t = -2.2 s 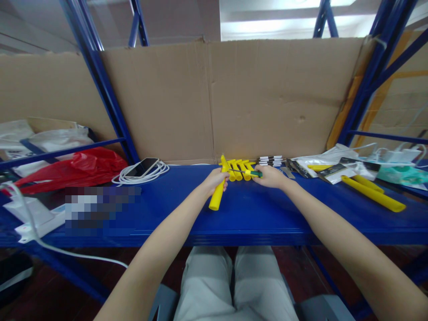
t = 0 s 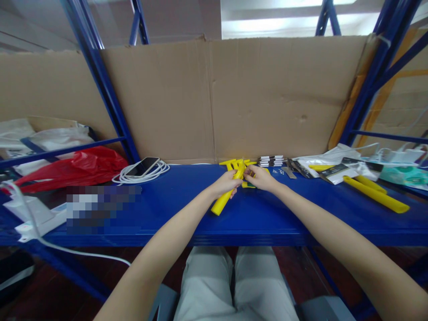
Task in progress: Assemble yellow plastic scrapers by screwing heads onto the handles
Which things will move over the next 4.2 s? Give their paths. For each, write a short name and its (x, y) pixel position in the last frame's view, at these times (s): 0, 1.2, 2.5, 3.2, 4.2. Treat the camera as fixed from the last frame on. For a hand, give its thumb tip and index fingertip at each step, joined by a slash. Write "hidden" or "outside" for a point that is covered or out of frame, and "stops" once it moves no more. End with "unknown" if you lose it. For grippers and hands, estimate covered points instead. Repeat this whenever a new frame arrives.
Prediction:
yellow plastic scraper handle: (228, 192) (226, 191) (272, 177) (216, 171) (213, 186)
left hand: (243, 183)/(242, 178) (238, 181)/(239, 177) (278, 167)/(280, 166) (223, 159)/(221, 154) (221, 174)/(218, 165)
right hand: (245, 175)/(245, 176) (283, 174)/(283, 176) (289, 163)/(287, 165) (281, 177)/(270, 177) (257, 176)/(257, 179)

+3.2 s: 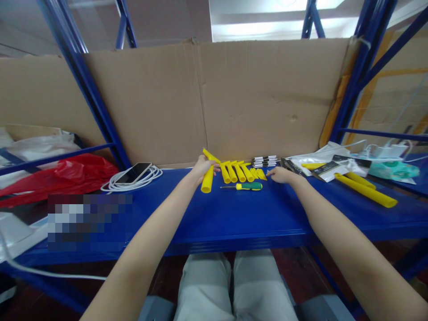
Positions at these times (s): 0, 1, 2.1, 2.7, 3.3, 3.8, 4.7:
yellow plastic scraper handle: (209, 174) (208, 189) (212, 187) stops
green and yellow screwdriver: (247, 186) (247, 186) (244, 171) (245, 171) (244, 172) (242, 169) (240, 174)
left hand: (216, 162)/(214, 157) (215, 177)/(211, 168) (222, 172)/(218, 163) (229, 177)/(223, 167) (228, 176)/(222, 167) (224, 175)/(221, 166) (221, 179)/(218, 169)
right hand: (275, 177)/(264, 178) (252, 177)/(252, 180) (247, 174)/(248, 171) (248, 174)/(248, 172) (247, 175)/(248, 172) (247, 172)/(245, 168) (242, 174)/(244, 174)

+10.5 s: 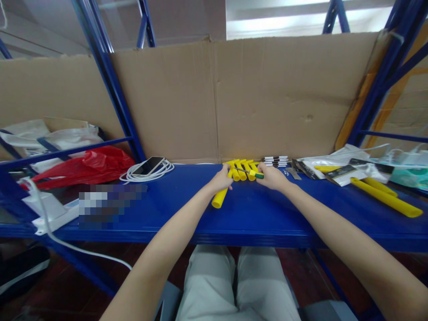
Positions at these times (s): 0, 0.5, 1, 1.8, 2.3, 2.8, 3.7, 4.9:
yellow plastic scraper handle: (223, 188) (223, 188) (223, 188) (223, 188) (223, 187) (223, 186) (223, 185) (276, 173)
green and yellow screwdriver: (257, 175) (258, 175) (258, 176) (258, 178) (255, 187) stops
left hand: (232, 181)/(232, 169) (232, 181)/(233, 169) (231, 181)/(232, 169) (231, 180)/(231, 168) (230, 178)/(229, 165) (230, 177)/(229, 165) (230, 176)/(228, 164) (287, 167)/(284, 163)
right hand: (258, 179)/(257, 173) (257, 179)/(256, 173) (257, 180)/(256, 173) (258, 181)/(258, 178) (250, 190)/(254, 187) (242, 184)/(244, 186) (253, 175)/(254, 178) (301, 157)/(299, 159)

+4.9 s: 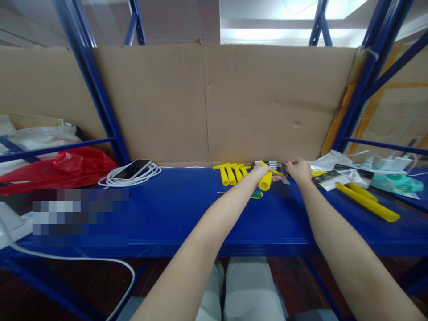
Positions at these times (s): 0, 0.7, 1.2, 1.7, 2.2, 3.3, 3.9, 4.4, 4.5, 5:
yellow plastic scraper handle: (266, 177) (205, 177) (222, 175) (226, 176) (230, 177) stops
metal scraper blade: hidden hidden hidden (237, 171) (240, 172) (283, 178) (281, 177) (283, 179) stops
left hand: (276, 172)/(274, 168) (213, 168)/(209, 150) (221, 182)/(235, 170) (223, 184)/(237, 175) (226, 185)/(240, 178) (224, 184)/(239, 177) (224, 184)/(239, 177) (224, 184)/(237, 176) (225, 184)/(235, 176) (227, 185)/(240, 176)
right hand: (290, 163)/(288, 164) (276, 184)/(272, 186) (272, 179)/(269, 181) (272, 173)/(266, 174) (244, 179)/(244, 180) (282, 178)/(285, 177) (280, 179)/(286, 178) (272, 169)/(272, 167) (265, 168)/(264, 165) (244, 176)/(232, 170)

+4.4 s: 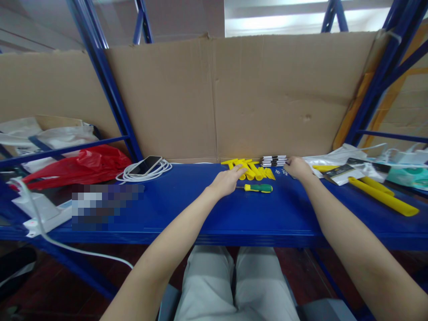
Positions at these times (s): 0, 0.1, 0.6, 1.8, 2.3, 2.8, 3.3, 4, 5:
yellow plastic scraper handle: (238, 170) (238, 170) (241, 172) (240, 171) (243, 171) (252, 161) (225, 169) stops
small yellow clamp plate: hidden hidden (248, 165) (263, 170) stops
left hand: (234, 179)/(246, 171) (234, 179)/(244, 170) (237, 179)/(249, 170) (237, 179)/(249, 171) (236, 179)/(247, 166) (239, 174)/(243, 161) (226, 170)/(226, 165) (230, 177)/(230, 171) (233, 172)/(234, 160)
right hand: (281, 164)/(281, 162) (274, 163)/(273, 160) (253, 171)/(241, 165) (264, 168)/(266, 164) (247, 167)/(251, 176) (271, 152)/(270, 157) (266, 154)/(265, 159) (264, 157)/(265, 161) unknown

